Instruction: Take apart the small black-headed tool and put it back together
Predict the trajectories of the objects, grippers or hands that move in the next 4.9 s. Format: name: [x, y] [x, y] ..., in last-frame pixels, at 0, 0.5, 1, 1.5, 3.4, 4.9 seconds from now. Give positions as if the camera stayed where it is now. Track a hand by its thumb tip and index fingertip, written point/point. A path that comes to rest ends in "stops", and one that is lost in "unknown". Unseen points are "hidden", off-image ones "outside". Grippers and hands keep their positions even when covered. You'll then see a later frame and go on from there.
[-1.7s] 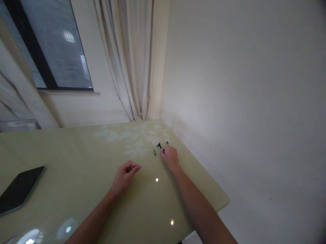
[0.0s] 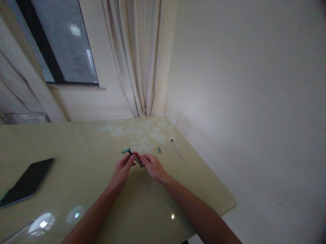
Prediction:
black and silver razor handle: [137, 159] [127, 156] stops
green and black razor cartridge: [159, 150] [159, 150] [159, 149] [160, 148] [119, 156] [118, 156]
white toothbrush with dark bristles: [177, 149] [177, 149] [177, 149] [177, 149] [165, 147] [137, 155]
left hand: [134, 156]/[137, 153] [132, 152]/[128, 155] [128, 151]/[125, 154] [128, 155]/[127, 154] [119, 156]/[114, 151] [125, 159]/[123, 168]
right hand: [141, 155]/[139, 160] [158, 154]/[157, 148] [157, 153]/[156, 147] [157, 152]/[159, 149] [165, 149]/[163, 148] [150, 154]/[152, 159]

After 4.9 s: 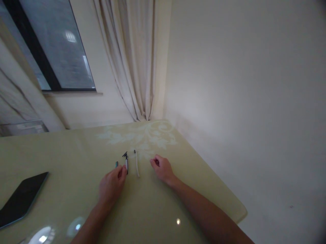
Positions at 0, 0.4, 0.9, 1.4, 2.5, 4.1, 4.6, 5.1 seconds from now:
black and silver razor handle: [127, 165] [127, 163] [126, 164] [131, 160] [147, 173] [155, 163] [166, 153] [173, 147]
green and black razor cartridge: [125, 154] [125, 154] [124, 153] [129, 146] [138, 170] [139, 170] [157, 153] [157, 154]
left hand: [125, 167]/[123, 177] [128, 167]/[124, 175] [129, 167]/[125, 173] [132, 166]/[130, 172] [142, 174]/[142, 162] [144, 174]/[141, 164] [158, 157]/[157, 151] [158, 157]/[155, 150]
right hand: [150, 160]/[152, 165] [149, 162]/[153, 167] [150, 161]/[154, 166] [149, 156]/[149, 164] [144, 170]/[146, 181] [152, 160]/[153, 169] unknown

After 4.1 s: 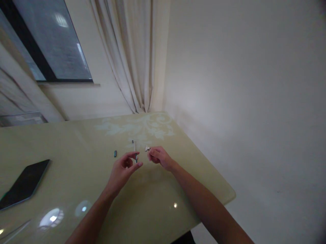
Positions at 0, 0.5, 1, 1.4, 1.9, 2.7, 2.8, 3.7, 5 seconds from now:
black and silver razor handle: [151, 152] [162, 144] [169, 138] [169, 138] [156, 143] [151, 152] [150, 153] stops
green and black razor cartridge: [115, 154] [115, 154] [115, 154] [115, 154] [115, 154] [141, 159] stops
green and black razor cartridge: [137, 159] [155, 144] stops
left hand: [142, 162]/[139, 154] [157, 148]/[155, 142] [156, 148]/[154, 142] [147, 154]/[145, 146] [117, 155]/[112, 150] [144, 163]/[141, 155] [143, 163]/[139, 154] [141, 162]/[139, 151] [143, 163]/[140, 152]

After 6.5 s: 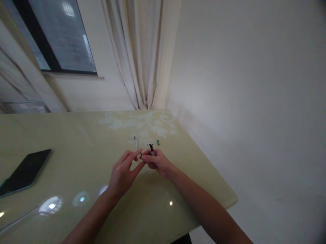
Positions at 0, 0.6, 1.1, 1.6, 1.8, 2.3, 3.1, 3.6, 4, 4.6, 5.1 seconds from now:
black and silver razor handle: [153, 152] [152, 156] [147, 157] [145, 158] [146, 158] [146, 158] [146, 158] [146, 156] [148, 155] [148, 155] [169, 142]
green and black razor cartridge: [141, 155] [135, 150] [138, 155] [138, 156] [138, 156] [138, 157] [139, 158] [139, 157] [140, 155] [139, 155] [165, 132]
left hand: [143, 161]/[142, 150] [139, 155]/[137, 144] [141, 160]/[141, 148] [142, 161]/[142, 150] [142, 162]/[142, 150] [142, 163]/[142, 151] [143, 164]/[142, 151] [143, 163]/[142, 151] [142, 161]/[141, 148] [142, 160]/[141, 150] [135, 159]/[137, 150]
right hand: [140, 158]/[143, 159] [149, 146]/[146, 157] [146, 154]/[144, 165] [145, 157]/[143, 166] [145, 157]/[143, 166] [144, 159]/[148, 166] [144, 159]/[146, 166] [143, 159]/[144, 164] [144, 157]/[143, 162] [143, 158]/[144, 162] [167, 133]/[166, 137]

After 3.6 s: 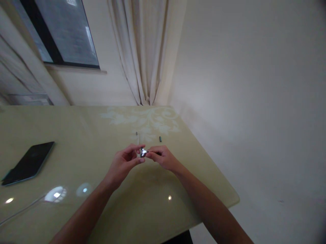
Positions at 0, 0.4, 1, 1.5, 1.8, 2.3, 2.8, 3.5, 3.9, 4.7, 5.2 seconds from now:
black and silver razor handle: [149, 152] [150, 151] [150, 151] [172, 139] [172, 135] [169, 135] [169, 135] [169, 137] stops
green and black razor cartridge: [141, 152] [142, 150] [141, 151] [168, 128] [166, 131] stops
green and black razor cartridge: [160, 139] [160, 139] [160, 139] [160, 139] [160, 139] [160, 139] [160, 139] [160, 139] [160, 139] [146, 146] [149, 144]
white toothbrush with dark bristles: [139, 141] [139, 141] [139, 141] [139, 141] [140, 147] [140, 147] [140, 148] [162, 141] [185, 138] [171, 142] [157, 144]
left hand: [145, 159]/[144, 146] [144, 157]/[143, 144] [144, 155]/[143, 146] [137, 155]/[138, 146] [139, 155]/[138, 154] [133, 151]/[135, 149] [134, 151]/[136, 149] [150, 145]/[150, 144] [158, 142]/[156, 135] [144, 148]/[144, 142] [149, 147]/[148, 141]
right hand: [145, 155]/[146, 160] [146, 153]/[145, 158] [145, 153]/[146, 158] [170, 130]/[169, 134] [169, 133]/[170, 135] [168, 135]/[168, 134] [167, 135]/[166, 136] [166, 131]/[163, 136] [176, 127]/[172, 135] [151, 142]/[151, 147] [150, 143]/[153, 148]

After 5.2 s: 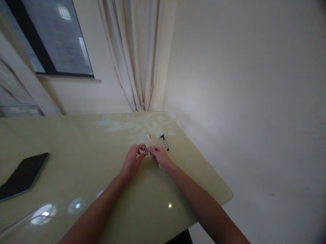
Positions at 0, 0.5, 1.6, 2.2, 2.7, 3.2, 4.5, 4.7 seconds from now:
green and black razor cartridge: [146, 148] [148, 150] [149, 156] [144, 147] [143, 145] stops
white toothbrush with dark bristles: [153, 146] [153, 145] [152, 146] [150, 152] [153, 149] [152, 149] [149, 152] [150, 149]

